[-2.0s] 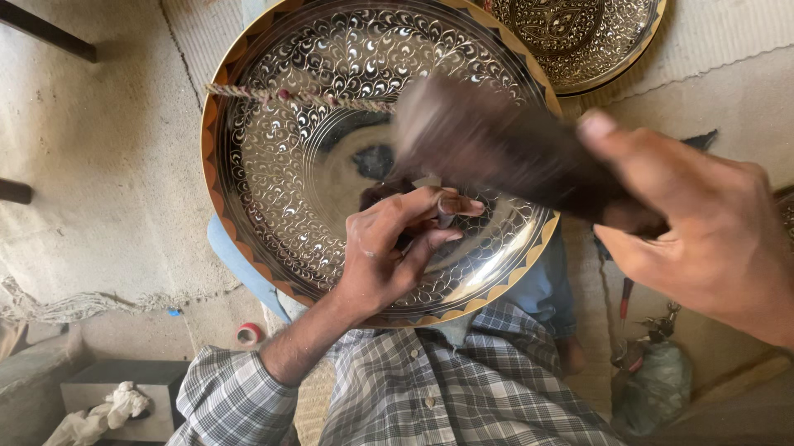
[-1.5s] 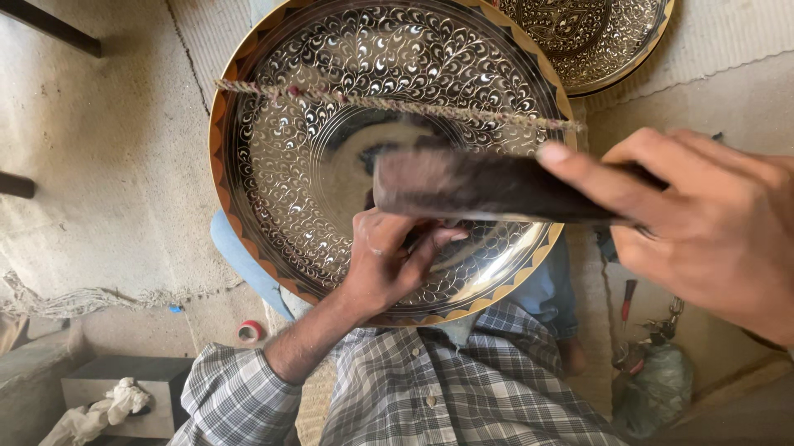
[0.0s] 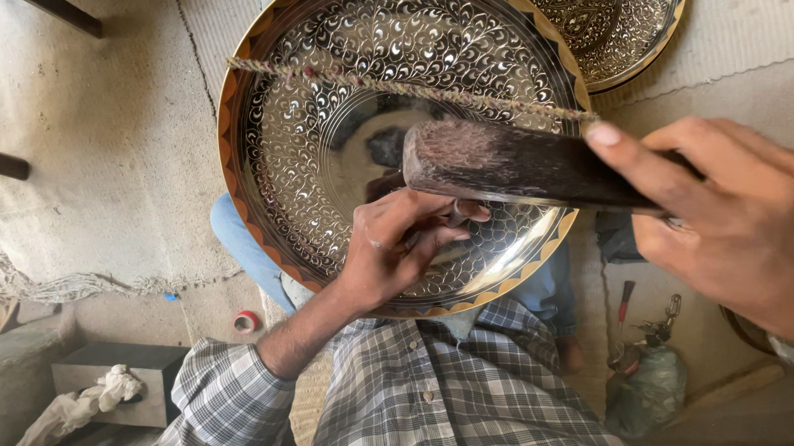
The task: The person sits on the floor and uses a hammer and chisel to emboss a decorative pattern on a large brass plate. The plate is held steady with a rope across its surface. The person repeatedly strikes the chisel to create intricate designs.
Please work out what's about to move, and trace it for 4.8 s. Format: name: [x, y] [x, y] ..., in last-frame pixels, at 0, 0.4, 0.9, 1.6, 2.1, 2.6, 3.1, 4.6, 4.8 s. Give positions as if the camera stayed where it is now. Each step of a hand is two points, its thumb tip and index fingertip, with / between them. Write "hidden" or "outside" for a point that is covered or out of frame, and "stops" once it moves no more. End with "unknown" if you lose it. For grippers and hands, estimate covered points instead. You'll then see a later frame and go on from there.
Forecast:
dark wooden mallet: [540, 166] [559, 145] [524, 183] [559, 146] [671, 100] [544, 155] [521, 185] [519, 198] [520, 198]
small metal chisel: [459, 214] [463, 204] [466, 205] [471, 207] [457, 196] [429, 189] hidden hidden hidden
left hand: [456, 228]/[456, 201] [463, 226]/[465, 192] [459, 224]/[466, 193] [459, 229]/[463, 193] [449, 216]/[457, 181] [448, 216]/[434, 175] [453, 235]/[457, 204] stops
right hand: [652, 200]/[622, 138] [621, 208]/[606, 135] [635, 211]/[565, 153] [617, 217]/[613, 118] [633, 201]/[644, 164] [619, 211]/[590, 121] [623, 208]/[586, 157] [615, 230]/[575, 159] [625, 229]/[562, 163]

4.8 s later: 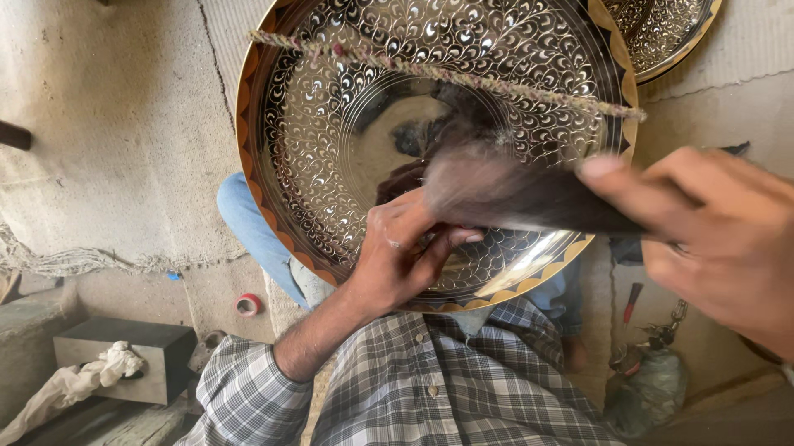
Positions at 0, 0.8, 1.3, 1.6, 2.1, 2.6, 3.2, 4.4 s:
dark wooden mallet: [540, 195] [670, 126] [563, 160] [547, 184] [528, 201] [560, 167] [571, 164] [555, 175]
small metal chisel: hidden [469, 205] [430, 191] [457, 221] [460, 219] [463, 218] [466, 220] [413, 206]
left hand: [471, 236]/[480, 202] [463, 224]/[472, 189] [449, 219]/[437, 180] [455, 231]/[454, 206] [462, 235]/[464, 207] [464, 238]/[467, 206] [465, 239]/[470, 209] [437, 232]/[419, 198]
right hand: [649, 231]/[589, 159] [647, 213]/[690, 108] [651, 212]/[627, 134] [646, 218]/[604, 152] [635, 224]/[584, 169] [616, 226]/[616, 130] [627, 229]/[626, 126] [654, 223]/[615, 143]

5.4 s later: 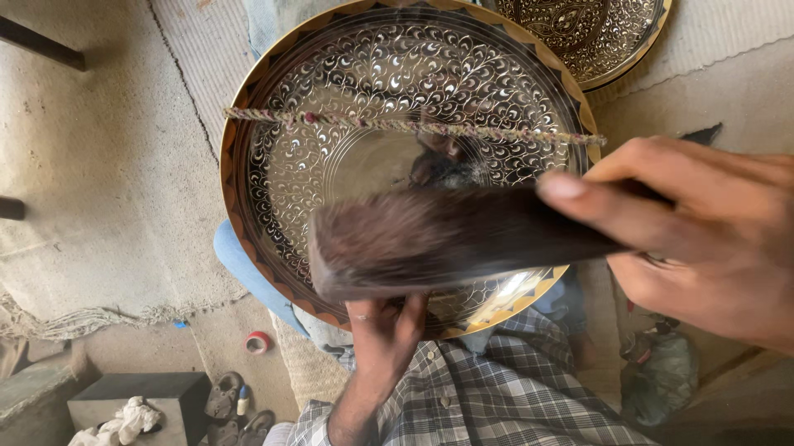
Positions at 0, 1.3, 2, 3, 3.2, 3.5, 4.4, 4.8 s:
dark wooden mallet: [478, 235] [493, 227] [485, 231] [677, 256] [649, 288] [645, 229] [495, 166] [501, 205]
small metal chisel: hidden [421, 266] hidden [393, 257] [410, 262] [417, 263] stops
left hand: [422, 283]/[413, 268] [429, 275]/[417, 253] [429, 276]/[420, 257] [418, 270]/[383, 239] [435, 285]/[398, 241] [440, 283]/[409, 245] stops
right hand: [604, 219]/[532, 185] [605, 245]/[516, 189] [608, 232]/[509, 194] [583, 266]/[639, 221] [541, 284]/[582, 257] [575, 280]/[605, 258] [599, 249]/[561, 126] [608, 249]/[512, 185]

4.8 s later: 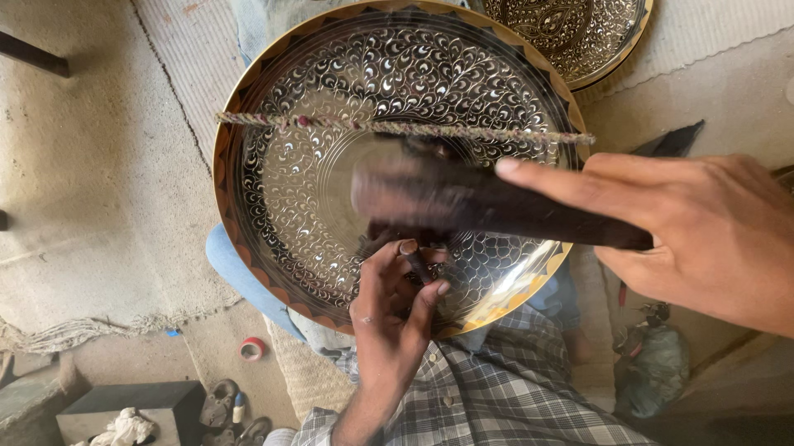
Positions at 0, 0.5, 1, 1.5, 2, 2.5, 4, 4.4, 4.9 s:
dark wooden mallet: [496, 202] [495, 229] [500, 214] [500, 231] [497, 217] [522, 169] [499, 192] [497, 194] [494, 220]
small metal chisel: [418, 263] [425, 272] [421, 264] [422, 270] [401, 259] [418, 259] stops
left hand: [439, 283]/[409, 246] [441, 285]/[412, 250] [441, 285]/[416, 250] [437, 284]/[412, 247] [426, 277]/[392, 245] [433, 277]/[412, 246] [436, 280]/[418, 239] [435, 281]/[417, 241] [429, 279]/[409, 252]
right hand: [602, 243]/[506, 182] [605, 235]/[504, 200] [597, 245]/[503, 189] [618, 239]/[517, 201] [598, 242]/[521, 193] [593, 240]/[607, 139] [602, 235]/[527, 163] [595, 239]/[512, 177] [597, 241]/[517, 185]

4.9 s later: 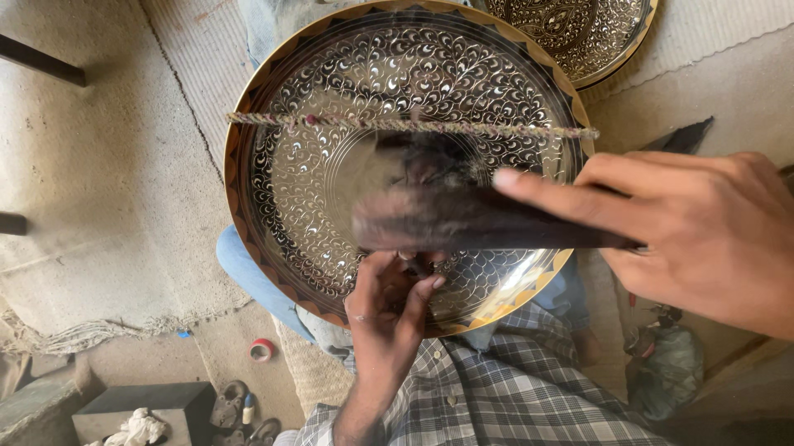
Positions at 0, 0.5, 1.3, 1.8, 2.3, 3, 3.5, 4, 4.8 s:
dark wooden mallet: [494, 219] [510, 206] [518, 216] [515, 219] [510, 230] [528, 212] [641, 290] [708, 374] [715, 315]
small metal chisel: [417, 264] [424, 259] [427, 257] [428, 258] [428, 266] [387, 258] [480, 275] [495, 305] [498, 300]
left hand: [430, 279]/[410, 252] [437, 282]/[422, 241] [439, 281]/[426, 243] [439, 281]/[428, 240] [436, 281]/[426, 244] [408, 274]/[391, 241] [471, 294]/[495, 247] [471, 313]/[519, 292] [479, 310]/[519, 284]
right hand: [597, 239]/[515, 184] [612, 228]/[552, 165] [621, 252]/[537, 194] [619, 252]/[534, 193] [626, 249]/[530, 201] [616, 233]/[593, 170] [543, 294]/[584, 257] [626, 344]/[719, 326] [616, 296]/[663, 280]

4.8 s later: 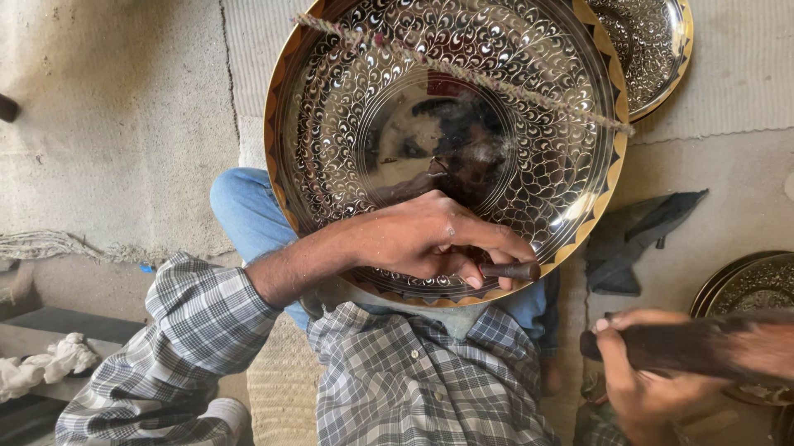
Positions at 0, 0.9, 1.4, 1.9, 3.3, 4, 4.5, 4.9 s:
dark wooden mallet: [695, 347] [583, 278] [667, 269] [579, 277] [695, 260] [625, 236] [604, 245] [592, 247]
small metal chisel: [509, 270] [503, 269] [513, 272] [505, 269] [509, 250] stops
left hand: [485, 280]/[536, 255] [485, 274]/[537, 251] [472, 268]/[535, 255] [477, 271]/[531, 251] [491, 275]/[525, 230] [494, 273]/[519, 230] [491, 272]/[526, 223] [490, 273]/[525, 227]
right hand: [603, 317]/[653, 306] [609, 312]/[650, 268] [611, 314]/[653, 266] [597, 315]/[629, 277] [607, 293]/[669, 264] [604, 292]/[647, 241] [597, 286]/[641, 236] [598, 287]/[632, 247]

